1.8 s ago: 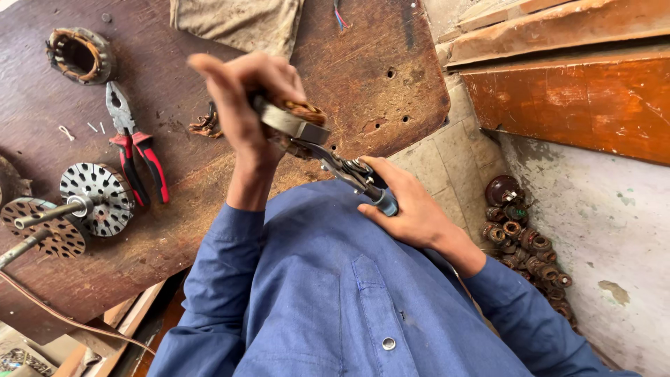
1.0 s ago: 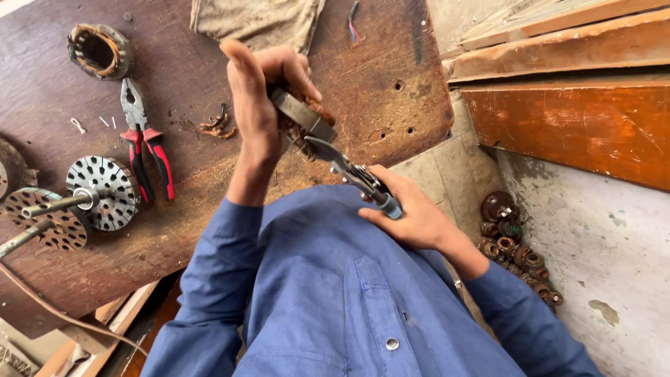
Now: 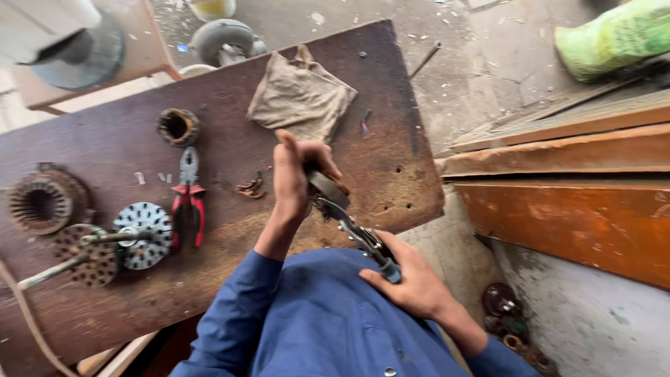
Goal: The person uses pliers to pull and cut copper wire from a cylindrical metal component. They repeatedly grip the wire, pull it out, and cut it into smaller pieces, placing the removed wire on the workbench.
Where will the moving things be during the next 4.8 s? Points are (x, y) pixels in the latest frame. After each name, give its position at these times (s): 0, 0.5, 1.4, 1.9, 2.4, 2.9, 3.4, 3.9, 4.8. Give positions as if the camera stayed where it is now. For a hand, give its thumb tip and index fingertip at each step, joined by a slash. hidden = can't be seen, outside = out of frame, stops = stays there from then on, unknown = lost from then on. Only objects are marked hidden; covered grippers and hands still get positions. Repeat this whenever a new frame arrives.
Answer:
small steel stator with copper windings: (327, 190) (320, 174) (310, 169) (334, 186) (318, 174) (293, 176) (283, 186) (280, 192) hidden
blue-handled tin snips: (362, 237) (351, 211) (346, 215) (360, 192) (359, 209) (356, 238) (354, 233) (358, 228) (365, 225)
left hand: (279, 138)/(330, 171) (266, 124)/(324, 153) (259, 128)/(309, 146) (304, 141)/(332, 165) (252, 122)/(317, 147) (199, 129)/(293, 156) (174, 152)/(284, 163) (225, 163)/(291, 166) (345, 177)/(301, 178)
right hand: (366, 274)/(374, 237) (353, 257)/(347, 219) (353, 250)/(360, 235) (358, 215)/(359, 202) unknown

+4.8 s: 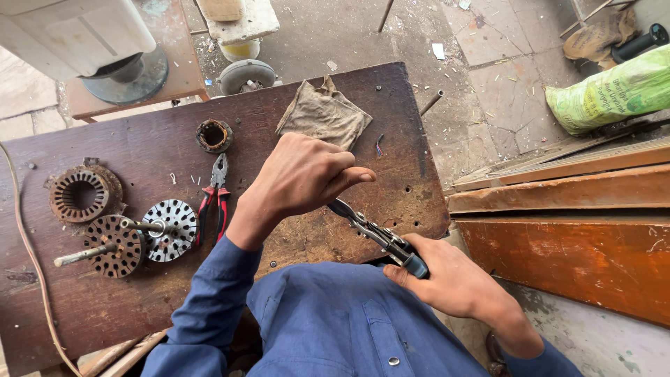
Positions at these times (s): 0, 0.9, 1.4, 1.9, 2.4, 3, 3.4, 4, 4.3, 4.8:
small steel stator with copper windings: hidden (350, 167) (363, 169) (358, 174) (356, 174) (358, 172) (362, 171) (372, 195) (376, 205) (374, 202)
blue-handled tin snips: (379, 235) (372, 222) (376, 222) (375, 232) (376, 226) (372, 225) (378, 216) (381, 250) (385, 246) (376, 250)
left hand: (369, 180)/(328, 181) (334, 119)/(351, 158) (322, 129)/(354, 161) (336, 130)/(356, 167) (328, 132)/(354, 166) (317, 129)/(354, 163) (350, 161)/(352, 160) (382, 182)/(384, 192) (384, 176)/(380, 198) (371, 166)/(375, 193)
right hand: (384, 272)/(403, 252) (377, 262)/(393, 259) (379, 256)/(390, 251) (383, 269)/(374, 247) (381, 262)/(386, 253) (367, 244)/(381, 247) (381, 253)/(384, 248) (385, 273)/(396, 267) (390, 262)/(397, 268) (390, 265)/(398, 269)

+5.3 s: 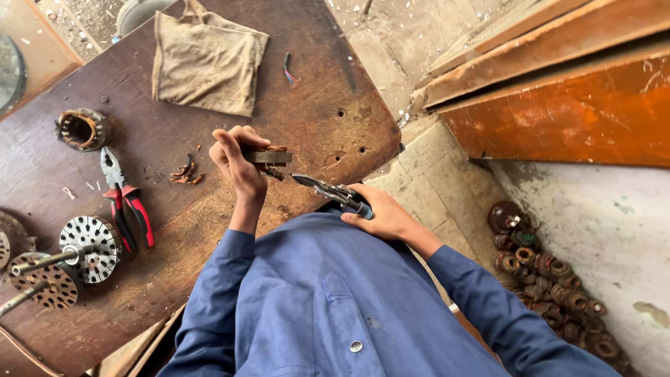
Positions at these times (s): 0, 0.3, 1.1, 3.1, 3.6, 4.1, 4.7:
small steel stator with copper windings: (267, 157) (256, 174) (191, 177) hidden hidden (216, 277) (194, 280)
blue-handled tin snips: (337, 194) (318, 194) (327, 183) (339, 103) stops
left hand: (216, 136)/(262, 146) (213, 156)/(255, 157) (142, 160)/(182, 167) unknown
right hand: (344, 217)/(344, 190) (328, 221)/(327, 193) (323, 208)/(335, 179) (258, 167)/(257, 166) unknown

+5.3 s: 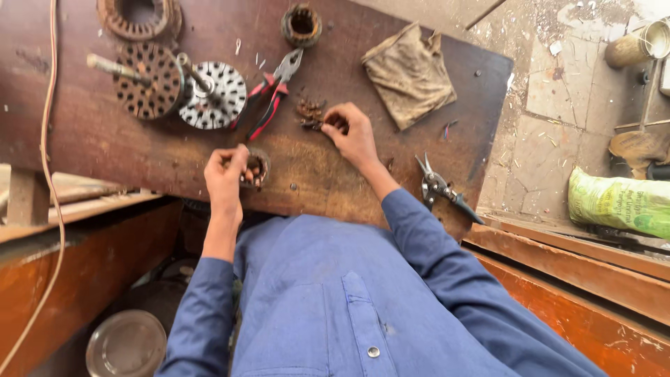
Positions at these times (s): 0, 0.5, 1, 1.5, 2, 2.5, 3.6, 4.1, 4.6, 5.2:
small steel stator with copper windings: (251, 169) (290, 169) (290, 166) (297, 157) (297, 157) (310, 153) (312, 147) (307, 155) (321, 166) (321, 166)
bunch of copper wire scraps: (310, 113) (310, 113) (310, 113) (310, 113) (310, 113) (310, 113) (310, 113) (310, 113) (322, 123) (309, 85)
left hand: (241, 147)/(241, 155) (299, 143)/(290, 144) (305, 129)/(300, 128) (294, 133)/(291, 119) (297, 135)/(292, 125) (307, 139)/(301, 126) (317, 148)/(305, 116) (319, 162)/(310, 121) (341, 139)/(342, 97) (345, 112)/(346, 105)
right hand: (323, 126)/(328, 116) (323, 128)/(327, 114) (346, 130)/(351, 124) (359, 120)/(366, 110) (306, 169)/(315, 149) (332, 153)/(341, 152) (334, 158)/(343, 139) (351, 131)/(362, 106) (391, 171)/(402, 155) (409, 284)/(418, 280)

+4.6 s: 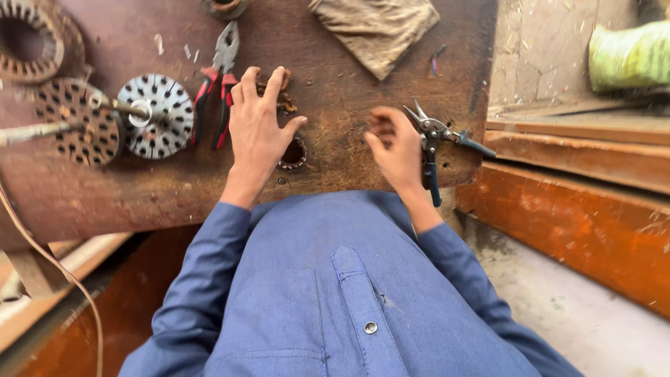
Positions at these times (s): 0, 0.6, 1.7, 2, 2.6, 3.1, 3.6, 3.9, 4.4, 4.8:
small steel stator with copper windings: (291, 152) (291, 152) (291, 152) (291, 152) (291, 152) (291, 152) (340, 93) (338, 75) stops
larger steel stator with copper windings: (225, 5) (225, 5) (225, 5) (225, 5) (225, 5) (225, 5) (225, 5) outside (292, 69) (318, 82)
blue-handled tin snips: (433, 132) (433, 132) (433, 132) (433, 132) (433, 132) (433, 132) (433, 132) (433, 132) (422, 136) (408, 154)
bunch of copper wire scraps: (281, 96) (274, 69) (313, 51) (249, 83) stops
left hand: (298, 123)/(277, 78) (293, 87)/(290, 78) (365, 91)/(374, 83) (360, 82)/(363, 79) (455, 233)/(465, 226) (359, 226)/(321, 215) (369, 109)/(347, 62) (271, 19)/outside (302, 45)/(314, 34) (315, 63)/(352, 74)
right hand: (368, 135)/(372, 113) (428, 231)/(436, 223) (463, 277)/(465, 275) (470, 275)/(469, 274) (500, 234)/(485, 206) (441, 199)/(490, 156) (414, 178)/(479, 145) (411, 168)/(473, 139) (420, 193)/(404, 167) (396, 212)/(393, 192)

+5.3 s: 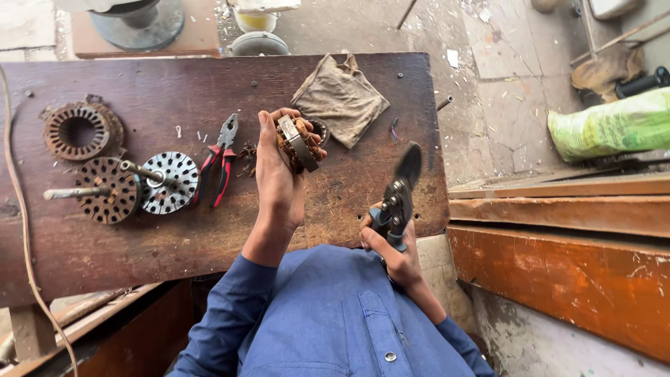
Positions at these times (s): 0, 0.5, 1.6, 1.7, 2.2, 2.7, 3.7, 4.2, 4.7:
larger steel stator with copper windings: (297, 143) (287, 125) (227, 125) (224, 128) (228, 133) (244, 134) (215, 124) (214, 135) (239, 132)
blue-handled tin snips: (397, 199) (394, 176) (309, 208) (306, 210) (304, 216) (312, 217) (314, 225) (304, 219) (316, 216)
left hand: (259, 117)/(295, 114) (199, 121)/(241, 93) (136, 113)/(192, 90) (127, 116)/(197, 95) (164, 107)/(224, 92) (208, 82)/(252, 97) (111, 77)/(202, 68) (106, 101)/(207, 91) (137, 93)/(232, 93)
right hand: (368, 233)/(372, 215) (344, 221)/(342, 191) (294, 251)/(301, 208) (292, 250)/(303, 207) (303, 253)/(319, 233) (312, 259)/(323, 250) (312, 267)/(319, 215) (315, 259)/(323, 209) (317, 250)/(331, 241)

